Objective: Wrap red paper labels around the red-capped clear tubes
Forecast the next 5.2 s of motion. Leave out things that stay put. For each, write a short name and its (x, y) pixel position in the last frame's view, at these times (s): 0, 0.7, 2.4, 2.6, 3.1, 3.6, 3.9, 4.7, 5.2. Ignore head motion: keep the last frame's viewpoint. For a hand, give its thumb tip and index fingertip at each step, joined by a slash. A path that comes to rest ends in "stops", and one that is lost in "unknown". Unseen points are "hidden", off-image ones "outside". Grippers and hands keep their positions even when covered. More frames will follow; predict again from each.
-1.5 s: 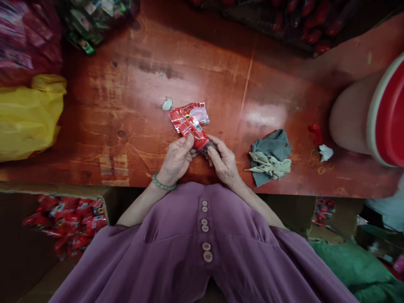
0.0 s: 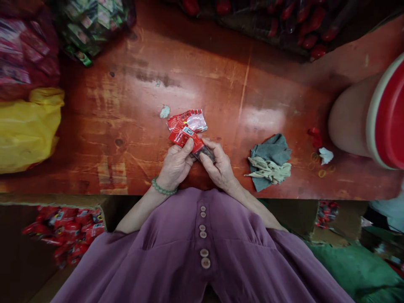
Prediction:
red-capped clear tube: (203, 151) (202, 154) (223, 144) (223, 141) (220, 143) (223, 134) (224, 137) (232, 142) (227, 152)
red label sleeve: (185, 137) (181, 142) hidden (186, 139) (188, 137) (194, 142) (198, 146) (200, 151) (204, 152)
right hand: (200, 156)/(198, 140) (198, 164)/(193, 141) (205, 150)/(206, 145) (203, 147)/(204, 144) (201, 147)/(205, 140) (208, 140)/(213, 139) (206, 143)/(213, 142) (212, 144)/(218, 145) (206, 151)/(215, 151)

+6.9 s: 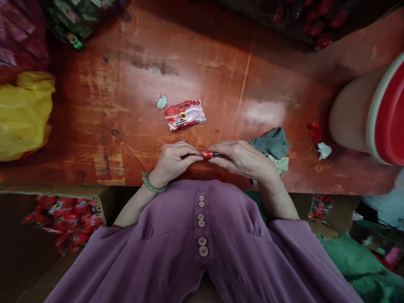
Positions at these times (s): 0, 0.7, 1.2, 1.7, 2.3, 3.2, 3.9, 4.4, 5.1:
red-capped clear tube: (213, 155) (216, 153) (216, 154) (216, 153) (215, 146) (217, 155) (215, 157) (225, 146) (228, 138)
red label sleeve: (198, 155) (194, 156) (197, 149) (198, 151) (199, 160) (197, 158) (197, 154) (205, 142) (207, 128)
left hand: (203, 158)/(202, 157) (206, 158)/(203, 162) (202, 151)/(205, 145) (208, 149)/(207, 151) (210, 159)/(204, 156) (208, 157)/(204, 154) (210, 156)/(209, 145) (198, 152)/(188, 128) (213, 142)/(211, 134)
right hand: (209, 161)/(206, 157) (207, 159)/(203, 157) (211, 148)/(207, 148) (209, 153)/(205, 153) (209, 155)/(211, 153) (210, 158)/(207, 154) (201, 167)/(198, 153) (217, 145)/(216, 141) (220, 136)/(220, 131)

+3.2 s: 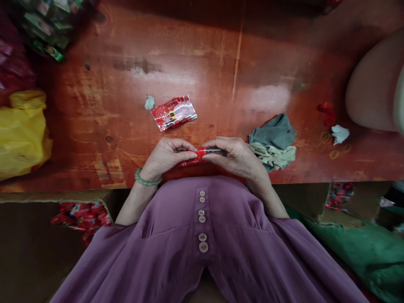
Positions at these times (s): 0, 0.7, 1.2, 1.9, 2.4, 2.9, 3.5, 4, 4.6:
red-capped clear tube: (210, 152) (208, 155) (217, 143) (217, 135) (204, 135) (201, 132) (206, 140) (202, 145) (187, 138)
red label sleeve: (189, 157) (190, 153) (193, 141) (193, 127) (181, 125) (177, 118) (182, 125) (180, 134) (181, 136)
left hand: (200, 156)/(197, 153) (203, 155)/(203, 142) (185, 153)/(173, 128) (198, 142)/(200, 132) (197, 130)/(195, 130) (190, 125)/(189, 127) (193, 131)/(190, 128) (190, 140)/(190, 133) (194, 138)/(196, 142)
right hand: (203, 157)/(200, 152) (195, 166)/(190, 152) (208, 143)/(207, 138) (208, 133)/(208, 128) (199, 141)/(199, 122) (194, 142)/(194, 120) (199, 144)/(198, 133) (196, 152)/(197, 142) (193, 152)/(200, 138)

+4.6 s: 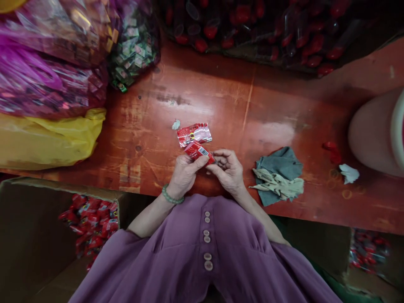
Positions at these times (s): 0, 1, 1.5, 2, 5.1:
red-capped clear tube: (203, 155) (102, 193) hidden hidden hidden
red label sleeve: (198, 152) (100, 193) hidden hidden hidden
left hand: (209, 156)/(210, 159) (118, 194)/(76, 181) unknown
right hand: (206, 167)/(213, 157) (237, 178)/(238, 174) (281, 172)/(281, 171) (271, 182)/(267, 175) (273, 72)/(273, 80)

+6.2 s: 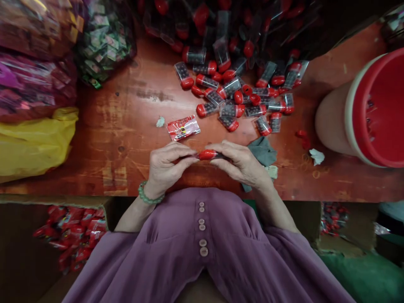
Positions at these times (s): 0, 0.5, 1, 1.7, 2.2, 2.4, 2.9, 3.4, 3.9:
red-capped clear tube: (211, 155) (212, 158) (209, 160) (209, 157) (206, 151) (203, 152) (202, 150) (199, 146) (200, 147)
red label sleeve: (191, 156) (192, 159) (192, 160) (190, 156) (185, 150) (182, 151) (183, 145) (185, 134) (188, 139)
left hand: (199, 158)/(199, 156) (200, 162)/(200, 158) (204, 162)/(205, 159) (203, 158)/(199, 146) (194, 154)/(195, 155) (192, 147)/(194, 147) (197, 142)/(194, 148) (193, 139)/(194, 142) (195, 141)/(196, 145)
right hand: (212, 162)/(202, 151) (210, 165)/(202, 156) (206, 165)/(200, 159) (204, 164)/(199, 159) (200, 156)/(197, 150) (196, 158)/(195, 150) (195, 155)/(196, 141) (199, 149)/(196, 137) (200, 152)/(200, 135)

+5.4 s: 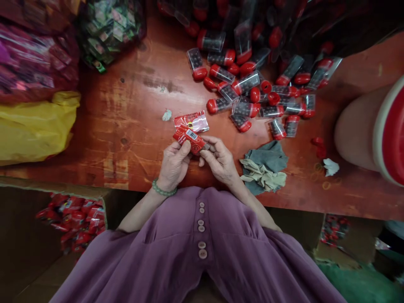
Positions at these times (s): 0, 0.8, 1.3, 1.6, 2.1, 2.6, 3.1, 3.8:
red-capped clear tube: (198, 144) (156, 169) hidden hidden hidden hidden hidden hidden
red label sleeve: (191, 139) (153, 167) hidden hidden hidden hidden hidden hidden
red-capped clear tube: (241, 121) (241, 121) (241, 121) (241, 121) (242, 126) (242, 131) (225, 145) (219, 154)
red label sleeve: hidden hidden (192, 121) (192, 121) (190, 118) (190, 116) (197, 151) (195, 156)
left hand: (193, 142)/(195, 144) (162, 172)/(163, 166) (86, 196)/(38, 181) (196, 138)/(199, 125) (195, 128)/(196, 126) (194, 123)/(193, 127) (209, 156)/(205, 152) (209, 159)/(209, 156)
right hand: (200, 152)/(199, 139) (183, 173)/(183, 157) (202, 132)/(195, 123) (199, 132)/(194, 128) (235, 128)/(241, 120) (237, 134)/(242, 109) (226, 149)/(240, 133) (216, 158)/(217, 143)

